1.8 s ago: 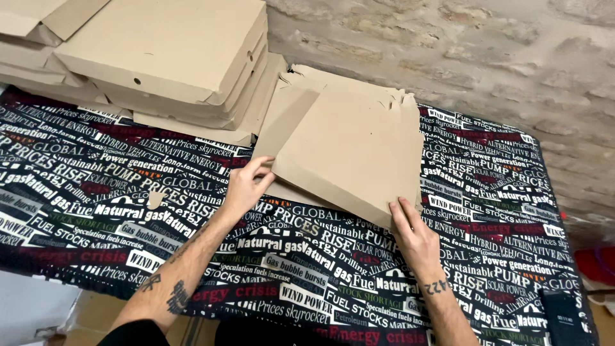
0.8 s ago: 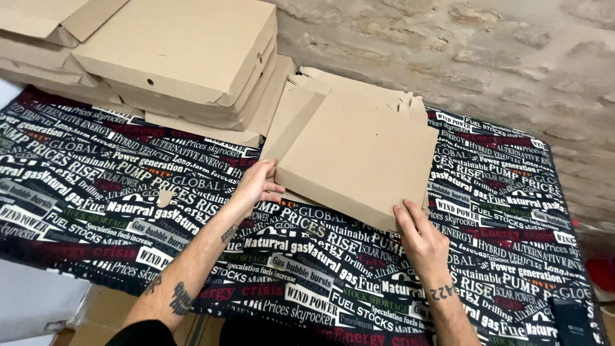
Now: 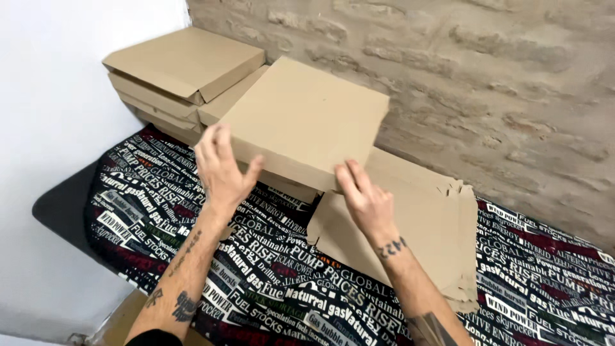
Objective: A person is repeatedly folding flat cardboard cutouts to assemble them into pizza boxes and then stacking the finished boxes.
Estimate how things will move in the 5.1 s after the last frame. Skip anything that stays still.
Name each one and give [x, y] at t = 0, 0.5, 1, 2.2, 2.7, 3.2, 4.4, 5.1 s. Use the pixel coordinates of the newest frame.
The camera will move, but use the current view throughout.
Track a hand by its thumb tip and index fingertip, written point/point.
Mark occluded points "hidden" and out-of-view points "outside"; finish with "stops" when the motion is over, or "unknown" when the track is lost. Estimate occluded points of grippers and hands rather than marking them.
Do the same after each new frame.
closed cardboard pizza box: [303, 120] [275, 96] [324, 124] stops
cardboard pizza box lid: [408, 226] [408, 226] [408, 226] [415, 214] [419, 209] [414, 207] [408, 212] [410, 215]
left hand: [262, 154]/[229, 125] [268, 139]/[266, 116] [269, 136]/[268, 111] [319, 246]/[323, 241] [326, 225]/[331, 224] [327, 230]/[326, 227] [338, 245]/[337, 242] [342, 246]/[343, 245]
right hand: [345, 178]/[339, 171] [332, 186]/[337, 149] [375, 283]/[371, 266] [376, 279]/[377, 267] [393, 258]/[392, 258] [389, 259]/[388, 259] [442, 262]/[447, 245] [382, 274]/[381, 272]

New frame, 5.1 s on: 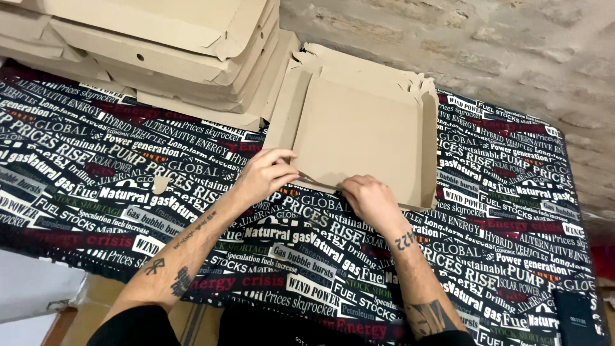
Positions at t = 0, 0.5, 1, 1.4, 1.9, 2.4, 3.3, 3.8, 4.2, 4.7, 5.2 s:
cardboard pizza box lid: [357, 135] [360, 135] [365, 133] [346, 123] [355, 128] [339, 134] [360, 138] [363, 140] [354, 134] [323, 71] outside
left hand: [297, 174]/[297, 172] [295, 171]/[295, 170] [277, 154]/[284, 141] [284, 169]/[282, 166] [282, 178]/[286, 163] [265, 162]/[275, 150] [295, 181]/[296, 178] [307, 187]/[308, 179] [295, 176]/[297, 174] [195, 101]/[198, 95] outside
right hand: [342, 193]/[341, 192] [342, 192]/[341, 191] [373, 192]/[357, 195] [401, 165]/[398, 146] [354, 183]/[343, 179] [402, 173]/[396, 178] [338, 194]/[337, 194] [332, 194]/[335, 197] [339, 192]/[338, 181] [480, 193]/[517, 168] [367, 175]/[369, 159]

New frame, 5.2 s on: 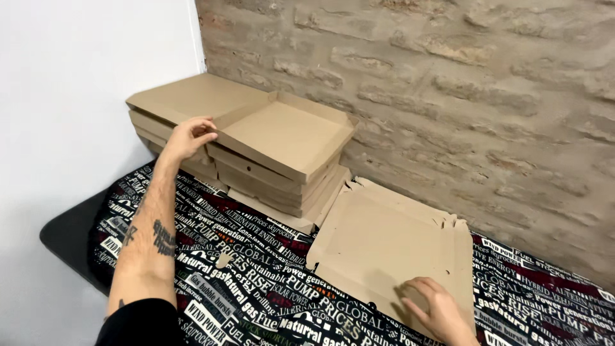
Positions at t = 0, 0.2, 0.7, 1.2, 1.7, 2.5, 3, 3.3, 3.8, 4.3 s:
cardboard pizza box lid: [283, 133] [273, 125] [287, 145] stops
cardboard pizza box base with holes: [394, 252] [394, 252] [400, 230] [413, 230] [418, 229] [430, 238] [424, 236] [416, 235] [409, 241] [405, 242]
left hand: [218, 136]/[219, 132] [205, 125]/[203, 117] [297, 248]/[310, 239] [327, 260]/[327, 258] [337, 278]/[344, 261] [351, 277]/[345, 275] [342, 269]/[344, 268] [348, 269]/[348, 266] [335, 251]/[352, 239] [358, 294]/[358, 288]
right hand: [405, 298]/[407, 283] [385, 314]/[386, 288] [401, 307]/[394, 299] [407, 306]/[396, 295] [397, 307]/[385, 298] [393, 302]/[393, 277] [406, 296]/[400, 290] [400, 296]/[393, 291] [416, 300]/[412, 304] [386, 301]/[386, 285]

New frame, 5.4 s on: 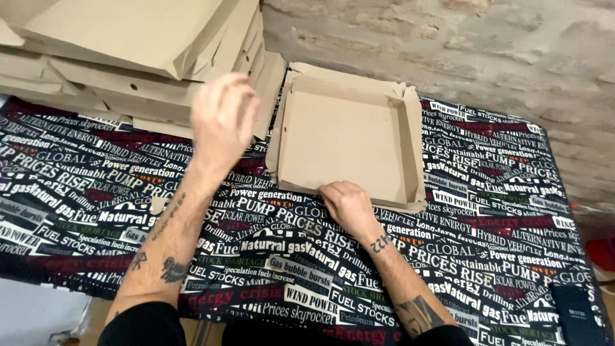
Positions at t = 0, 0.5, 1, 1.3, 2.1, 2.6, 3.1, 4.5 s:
cardboard pizza box lid: [125, 27] [130, 21] [245, 52] [376, 87] [354, 127] stops
cardboard pizza box base with holes: [346, 142] [347, 142] [348, 189] stops
left hand: [264, 107]/[256, 98] [192, 84]/[176, 66] unknown
right hand: [323, 196]/[320, 192] [352, 176]/[349, 163] [396, 164]/[398, 148] [445, 185]/[473, 146] [410, 151]/[415, 148] [415, 148]/[420, 143] [421, 149]/[426, 142] [416, 152]/[420, 141]

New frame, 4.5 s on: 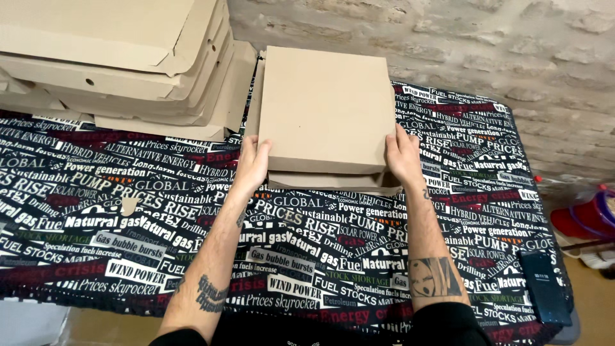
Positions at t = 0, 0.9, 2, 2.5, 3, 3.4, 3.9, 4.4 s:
cardboard pizza box lid: [327, 110] [331, 120] [329, 129] [329, 132] [330, 131] [328, 134] [326, 124] [233, 21]
left hand: [271, 141]/[262, 139] [276, 146]/[261, 147] [274, 165]/[259, 166] [272, 163]/[261, 182] [270, 164]/[260, 180] [264, 169]/[250, 170] [268, 170]/[245, 137] [120, 74]/[74, 59]
right hand: [390, 136]/[393, 126] [389, 143]/[394, 140] [388, 183]/[395, 168] [393, 178]/[390, 184] [401, 182]/[399, 191] [391, 179]/[398, 175] [388, 177]/[395, 161] [307, 103]/[328, 77]

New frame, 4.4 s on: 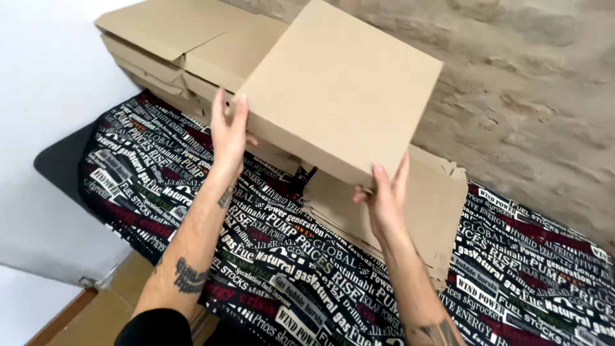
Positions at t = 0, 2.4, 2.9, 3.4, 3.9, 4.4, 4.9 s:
cardboard pizza box lid: [341, 91] [151, 8] [151, 11] [160, 16] [157, 18] [155, 16] [152, 16]
left hand: [252, 105]/[231, 88] [190, 49]/[186, 33] [174, 68]/[176, 42] [178, 67]/[176, 37] [181, 75]/[187, 40] [191, 78]/[202, 41] [199, 62]/[203, 40]
right hand: [375, 167]/[403, 153] [374, 281]/[376, 265] [279, 73]/[282, 56] [250, 36]/[257, 25] [248, 31]/[255, 18] [282, 41]/[276, 27] [372, 185]/[371, 173]

